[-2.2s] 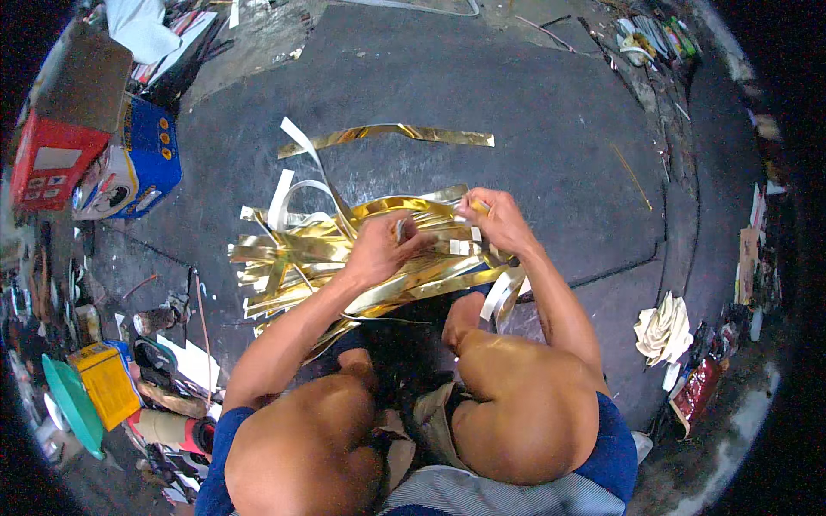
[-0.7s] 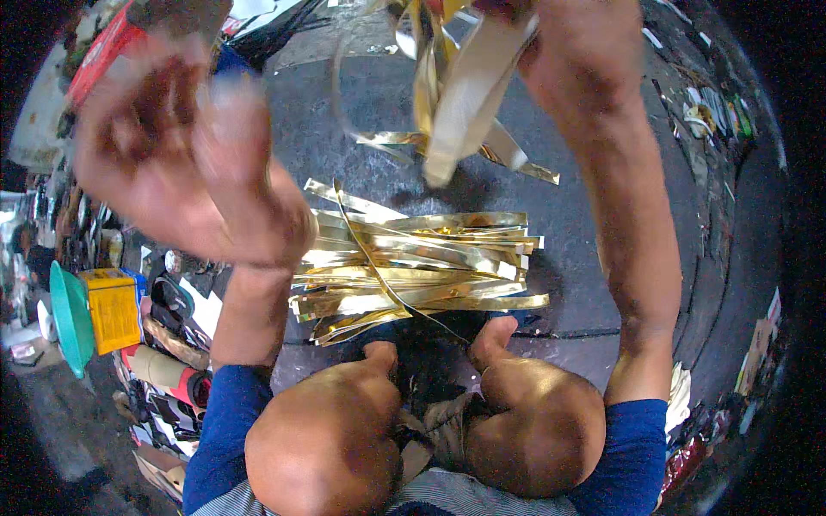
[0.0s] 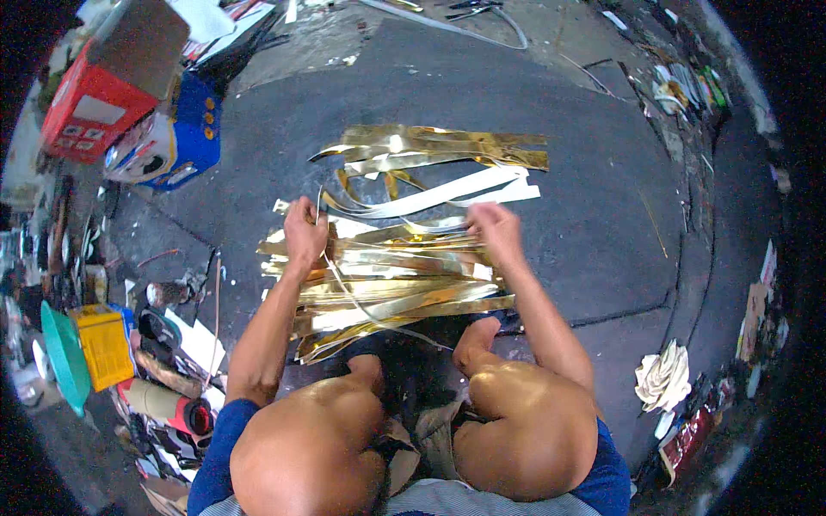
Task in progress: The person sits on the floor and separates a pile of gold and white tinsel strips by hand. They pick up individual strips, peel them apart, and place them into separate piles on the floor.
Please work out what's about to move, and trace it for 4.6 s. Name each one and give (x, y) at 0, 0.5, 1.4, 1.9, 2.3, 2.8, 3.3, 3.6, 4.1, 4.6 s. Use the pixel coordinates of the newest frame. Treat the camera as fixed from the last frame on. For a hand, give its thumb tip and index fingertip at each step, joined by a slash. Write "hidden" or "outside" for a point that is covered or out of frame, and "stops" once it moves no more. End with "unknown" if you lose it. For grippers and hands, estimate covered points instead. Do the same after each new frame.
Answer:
gold strip with white backing: (355, 302) (390, 313) (433, 266) hidden hidden hidden hidden hidden hidden hidden
bunch of gold and white strips: hidden hidden hidden hidden hidden (476, 219) (422, 261) (431, 270) (447, 272) (461, 245)
left hand: (320, 217)/(311, 217) (414, 268)/(421, 260) (410, 252)/(417, 256) (159, 244)/(165, 244) (446, 265)/(433, 269) (368, 215)/(377, 222) (270, 199)/(260, 198) (443, 288)/(427, 286) (460, 293)/(448, 285) (234, 225)/(245, 218)
right hand: (473, 209)/(471, 212) (440, 244)/(441, 256) (472, 248)/(458, 251) (630, 263)/(616, 273) (509, 252)/(511, 256) (570, 251)/(562, 242) (497, 265)/(507, 254) (465, 273)/(473, 263) (451, 278)/(446, 289) (631, 279)/(623, 270)

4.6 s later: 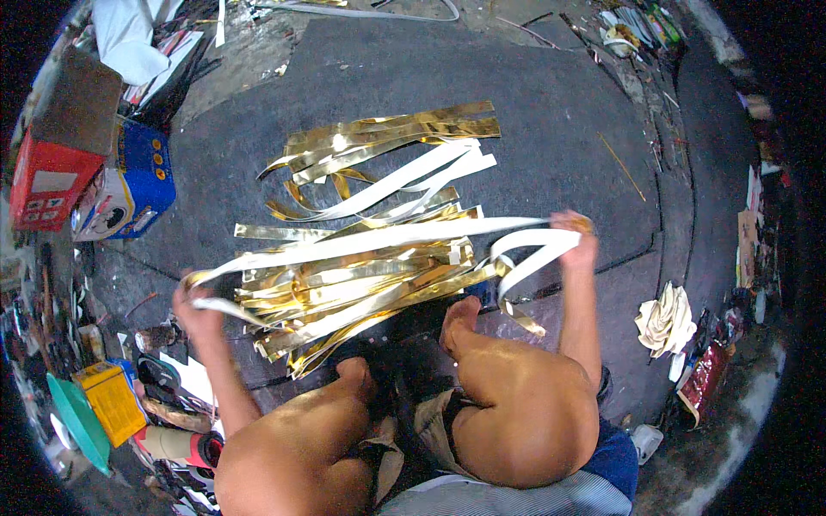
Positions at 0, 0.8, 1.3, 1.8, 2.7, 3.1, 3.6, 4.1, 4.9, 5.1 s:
bunch of gold and white strips: (394, 236) (391, 255) (379, 240) (383, 275) (383, 249) (223, 287) (376, 270) (388, 250) (369, 260) (376, 268)
left hand: (184, 277)/(192, 267) (404, 263)/(394, 269) (174, 289)/(185, 278) (382, 285)/(363, 275) (288, 255)/(299, 259) (159, 282)/(169, 282) (425, 297)/(412, 293) (188, 283)/(196, 276) (420, 279)/(401, 279) (395, 273)/(394, 277)
right hand: (583, 220)/(573, 213) (421, 253)/(426, 250) (578, 224)/(571, 212) (434, 270)/(437, 254) (482, 241)/(466, 238) (518, 228)/(519, 234) (430, 281)/(429, 273) (583, 234)/(574, 225) (441, 250)/(441, 251) (441, 253)/(431, 251)

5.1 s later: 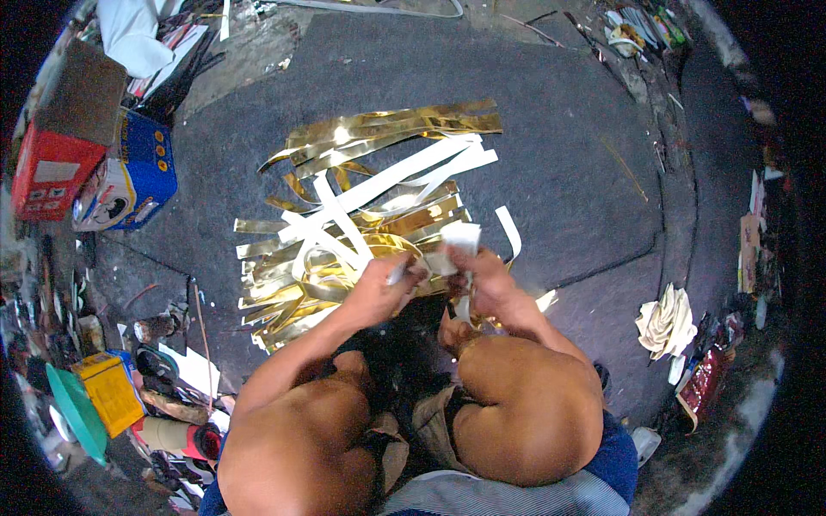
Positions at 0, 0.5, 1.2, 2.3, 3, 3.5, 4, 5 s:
bunch of gold and white strips: (394, 250) (276, 249) (296, 51) (380, 119) stops
gold strip with white backing: hidden (395, 272) (370, 266) (282, 205) (371, 235) (399, 247) (415, 291) (391, 258)
left hand: (414, 258)/(412, 262) (152, 270)/(160, 265) (226, 314)/(181, 249) (329, 159)/(335, 145) (376, 242)/(378, 233) (406, 251)/(386, 257) (187, 278)/(193, 274) (406, 259)/(404, 260)
right hand: (463, 241)/(452, 238) (648, 203)/(638, 204) unknown

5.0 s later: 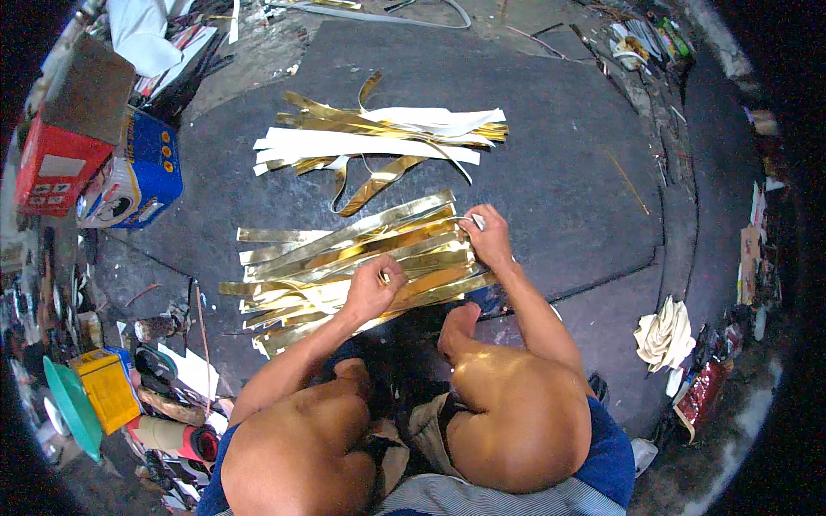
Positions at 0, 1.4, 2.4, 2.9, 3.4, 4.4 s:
bunch of gold and white strips: hidden (386, 255) (271, 272) (364, 278) (411, 275) (384, 241)
left hand: (402, 275)/(400, 275) (393, 253)/(380, 256) (177, 268)/(185, 272) (392, 290)/(381, 288) (429, 294)/(399, 297) (262, 236)/(261, 241)
right hand: (461, 224)/(468, 221) (451, 212)/(459, 211) (516, 225)/(524, 217) (463, 254)/(461, 239) (421, 280)/(423, 285) (462, 233)/(468, 217)

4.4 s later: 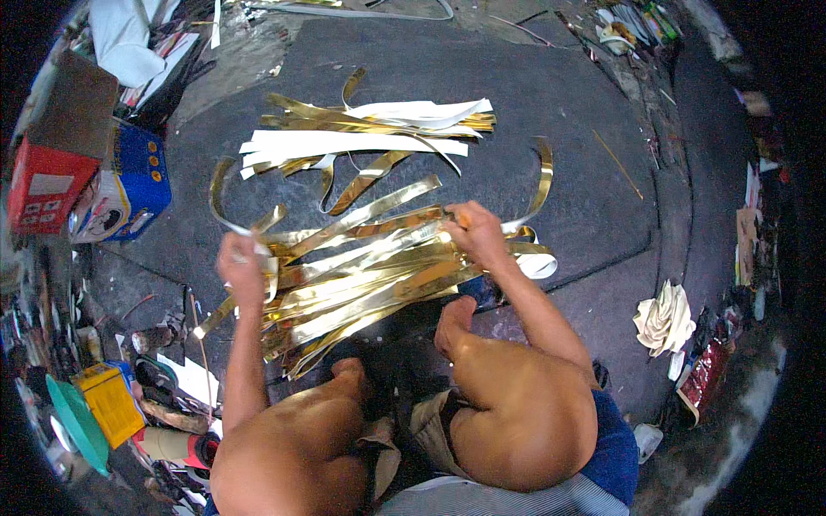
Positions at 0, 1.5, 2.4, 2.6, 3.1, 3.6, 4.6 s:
bunch of gold and white strips: (374, 239) (395, 279) (373, 252) (387, 248) (395, 251) (378, 211) (256, 119)
left hand: (251, 240)/(251, 245) (164, 298)/(169, 292) (375, 269)/(364, 270) (411, 259)/(394, 261) (397, 242)/(400, 262) (253, 231)/(264, 239) unknown
right hand: (452, 226)/(458, 210) (614, 224)/(612, 225) (448, 206)/(454, 211) (421, 235)/(428, 247) (403, 246)/(414, 254) (508, 187)/(493, 188) (131, 2)/outside

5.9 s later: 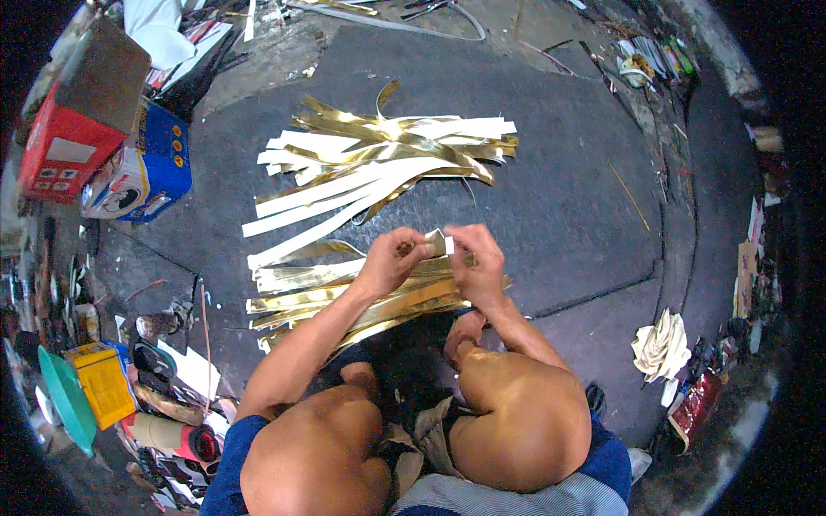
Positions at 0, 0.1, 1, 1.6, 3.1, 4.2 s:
gold strip with white backing: (365, 254) (364, 250) (420, 282) (534, 242) (613, 267) (460, 307)
left hand: (429, 248)/(426, 252) (429, 249)/(425, 248) (191, 279)/(195, 269) (461, 309)/(446, 242) (122, 306)/(123, 299) (450, 325)/(439, 321)
right hand: (456, 245)/(449, 233) (461, 241)/(455, 234) (590, 262)/(582, 257) (740, 201)/(735, 212) (681, 245)/(681, 248) (473, 305)/(474, 313)

